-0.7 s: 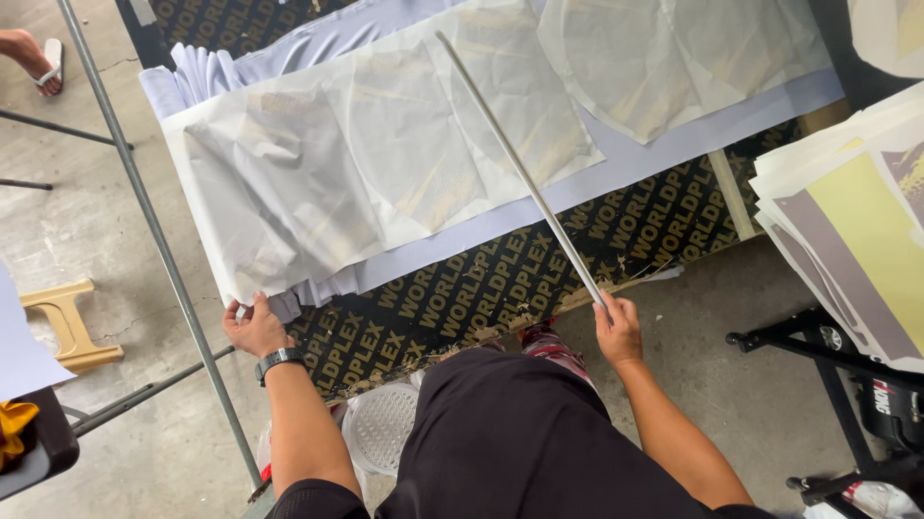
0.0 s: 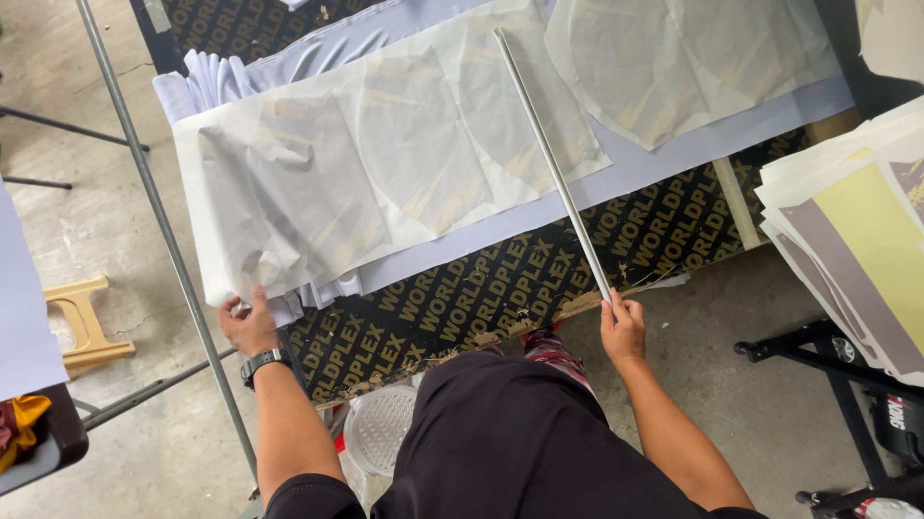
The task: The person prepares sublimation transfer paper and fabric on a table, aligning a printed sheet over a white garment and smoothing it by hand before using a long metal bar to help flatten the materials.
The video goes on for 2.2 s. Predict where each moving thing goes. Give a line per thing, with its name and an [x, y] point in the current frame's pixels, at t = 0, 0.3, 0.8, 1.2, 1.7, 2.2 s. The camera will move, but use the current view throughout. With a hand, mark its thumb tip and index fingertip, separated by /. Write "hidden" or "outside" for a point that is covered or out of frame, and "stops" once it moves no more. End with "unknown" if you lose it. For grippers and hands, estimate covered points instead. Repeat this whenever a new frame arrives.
long metal bar: [556, 167] [555, 169] [557, 164] [561, 156] [575, 162] [586, 160]
left hand: [253, 288]/[237, 295] [228, 303]/[234, 311] [217, 311]/[213, 304] [231, 301]/[222, 298] [211, 305]/[214, 299] [209, 308]/[214, 300]

